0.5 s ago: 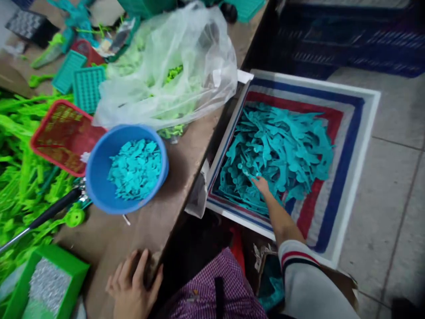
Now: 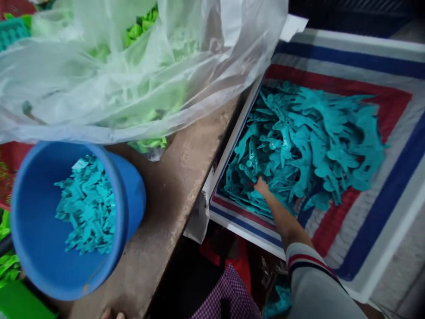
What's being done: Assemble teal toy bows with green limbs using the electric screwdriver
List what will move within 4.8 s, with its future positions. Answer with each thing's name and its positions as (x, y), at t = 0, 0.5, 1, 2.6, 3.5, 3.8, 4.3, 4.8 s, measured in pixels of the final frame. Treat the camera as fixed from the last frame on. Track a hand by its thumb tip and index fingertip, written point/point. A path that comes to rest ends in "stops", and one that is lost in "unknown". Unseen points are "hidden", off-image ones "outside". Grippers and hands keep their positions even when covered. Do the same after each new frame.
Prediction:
red rectangular basket: (9, 173) (9, 173) (9, 173) (9, 173) outside outside outside outside
right hand: (250, 182)/(255, 178) (251, 220)/(248, 214) (257, 237)/(256, 228) (267, 207)/(276, 200) outside/(45, 244) outside outside/(4, 43) outside

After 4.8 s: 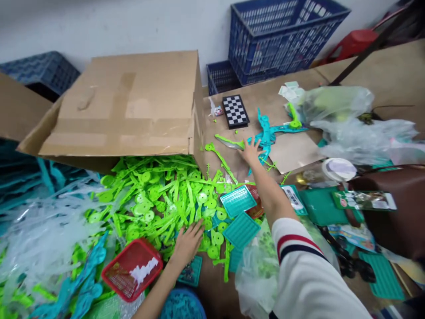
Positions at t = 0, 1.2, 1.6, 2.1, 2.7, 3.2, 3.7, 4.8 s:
bunch of teal bow parts with green limbs: (267, 135) (278, 143) (273, 147) (266, 145) (278, 154) (276, 151) (277, 151) (381, 177)
left hand: (199, 236)/(205, 227) (197, 234)/(205, 225) (197, 234)/(205, 226) (198, 233)/(206, 226) (201, 232)/(206, 226) (200, 232)/(203, 226) (199, 233)/(204, 226) (210, 261)/(207, 245)
right hand: (239, 150)/(244, 140) (274, 153)/(273, 149) (264, 165)/(265, 159) (253, 152)/(258, 153) (273, 169)/(277, 169) (270, 164)/(273, 166) (270, 158)/(270, 160) (377, 222)/(370, 212)

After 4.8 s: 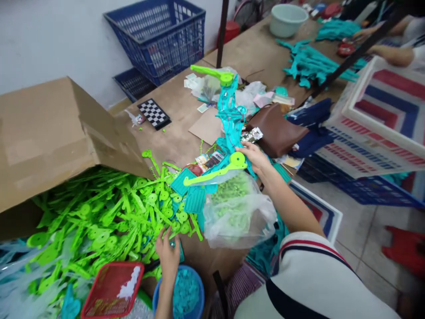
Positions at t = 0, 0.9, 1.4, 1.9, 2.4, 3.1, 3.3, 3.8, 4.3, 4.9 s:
bunch of teal bow parts with green limbs: (230, 124) (278, 129) (297, 131) (292, 135) (273, 165) stops
teal grooved tray: (183, 182) (183, 182) (190, 186) (183, 185) (187, 300) (154, 251) (144, 270) outside outside outside
teal grooved tray: (195, 198) (195, 198) (195, 198) (195, 198) (195, 198) (195, 198) (195, 198) (195, 198) (203, 198) (196, 232)
round red dish: (195, 170) (195, 170) (195, 170) (195, 170) (193, 176) (188, 182) (186, 204) (107, 253) (116, 237) (116, 237)
left hand: (176, 235)/(172, 228) (212, 253)/(207, 243) (194, 198)/(184, 184) (184, 196)/(186, 193) (171, 309)/(176, 310) (143, 273)/(145, 277) (132, 301)/(133, 297) outside outside outside

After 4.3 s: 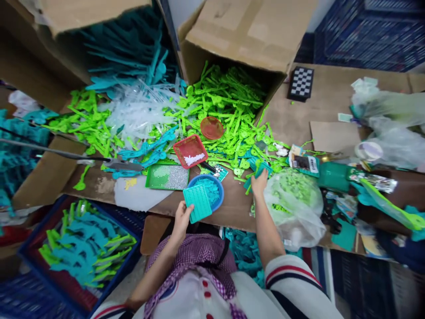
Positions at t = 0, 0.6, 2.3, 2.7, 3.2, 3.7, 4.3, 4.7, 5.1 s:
teal grooved tray: (197, 202) (202, 178) (239, 184) (240, 181) (238, 188) (231, 185) (218, 192) (222, 185) (224, 183)
teal grooved tray: (262, 169) (239, 179) (237, 187) (237, 187) (236, 191) (229, 187) (217, 195) (222, 189) (223, 188)
teal grooved tray: (250, 161) (250, 161) (250, 161) (250, 161) (257, 163) (231, 180) (216, 192) (221, 187) (222, 186)
teal grooved tray: hidden hidden hidden hidden hidden hidden (253, 139) (253, 139) (244, 136)
left hand: (193, 204)/(190, 205) (200, 180)/(197, 179) (239, 177)/(234, 176) (242, 175)/(234, 172) (240, 183)/(233, 178) (233, 182)/(227, 178) (214, 190)/(211, 186) (218, 184)/(215, 181) (218, 183)/(215, 181)
right hand: (251, 175)/(262, 168) (238, 182)/(237, 177) (252, 181)/(251, 179) (248, 178)/(245, 177) (259, 172)/(258, 168) (232, 187)/(229, 185) (250, 166)/(249, 161) (239, 155)/(240, 154) (237, 153)/(241, 154)

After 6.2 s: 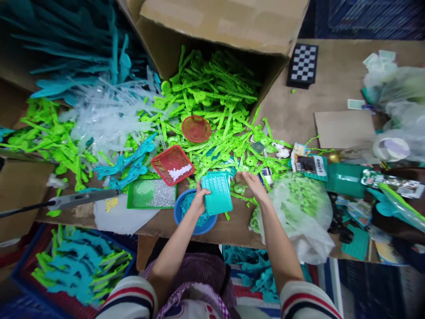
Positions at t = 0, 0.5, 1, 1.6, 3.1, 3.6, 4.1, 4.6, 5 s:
teal grooved tray: (216, 193) (212, 209) (212, 206) (216, 211) (199, 216) (199, 213) (191, 214) (197, 216) (207, 218)
teal grooved tray: (217, 195) (213, 211) (212, 208) (217, 212) (200, 218) (200, 215) (192, 216) (197, 219) (208, 221)
teal grooved tray: (216, 192) (212, 209) (211, 205) (215, 210) (199, 215) (199, 212) (191, 213) (196, 215) (207, 217)
teal grooved tray: (219, 188) (210, 210) (206, 213) (208, 222) (194, 225) (202, 230) (206, 229) (220, 231) (240, 236)
teal grooved tray with screws: hidden hidden (226, 174) (232, 175) (196, 204) (198, 203) (189, 207) (195, 207) (203, 209)
teal grooved tray: hidden (215, 154) (215, 154) (215, 154) (219, 152) (211, 223) (198, 225) (200, 229) (212, 228)
left hand: (209, 192)/(207, 180) (204, 206)/(204, 202) (204, 204)/(206, 199) (210, 209)/(214, 203) (197, 208)/(195, 204) (199, 211)/(198, 203) (197, 216)/(192, 206) (201, 222)/(195, 207) (214, 222)/(207, 209)
right hand: (237, 173)/(230, 173) (233, 164)/(232, 160) (237, 172)/(230, 164) (238, 168)/(240, 167) (221, 151)/(222, 154) (219, 205)/(219, 202) (226, 181)/(228, 178) (344, 241)/(338, 234) (326, 191)/(324, 186)

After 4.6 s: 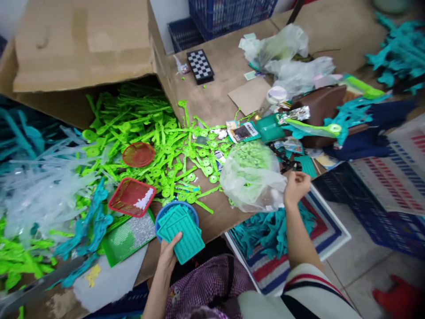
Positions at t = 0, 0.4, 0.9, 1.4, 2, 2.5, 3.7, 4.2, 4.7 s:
teal grooved tray: (177, 229) (187, 225) (181, 233) (177, 220) (222, 245) (212, 260) (190, 285) (182, 257) (181, 261)
teal grooved tray: (179, 231) (188, 226) (183, 234) (178, 221) (221, 246) (212, 262) (190, 287) (181, 258) (180, 261)
teal grooved tray: (177, 229) (186, 224) (180, 232) (176, 219) (221, 244) (212, 260) (190, 285) (182, 257) (181, 261)
teal grooved tray: (176, 227) (185, 222) (179, 230) (176, 218) (221, 243) (212, 259) (190, 284) (182, 257) (181, 261)
teal grooved tray with screws: (174, 222) (182, 219) (176, 226) (174, 217) (219, 244) (209, 256) (190, 281) (182, 257) (181, 260)
teal grooved tray: (186, 238) (196, 230) (188, 241) (183, 225) (221, 249) (210, 265) (191, 289) (181, 259) (180, 262)
crumpled white tissue: (221, 134) (221, 134) (220, 133) (208, 182) (234, 255) (220, 272) (197, 276) (182, 247) (183, 249)
left hand: (182, 231)/(175, 223) (193, 224)/(185, 217) (183, 230)/(178, 227) (178, 220)/(173, 217) (227, 258)/(223, 250) (212, 273)/(208, 258) (172, 287)/(171, 276) (182, 247)/(185, 245) (181, 251)/(183, 247)
right hand: (285, 174)/(282, 171) (257, 147)/(256, 143) (221, 135)/(220, 134) (210, 173)/(211, 171) (229, 258)/(231, 239) (218, 277)/(221, 258) (191, 287)/(193, 276) (187, 257)/(194, 244) (181, 255)/(185, 248)

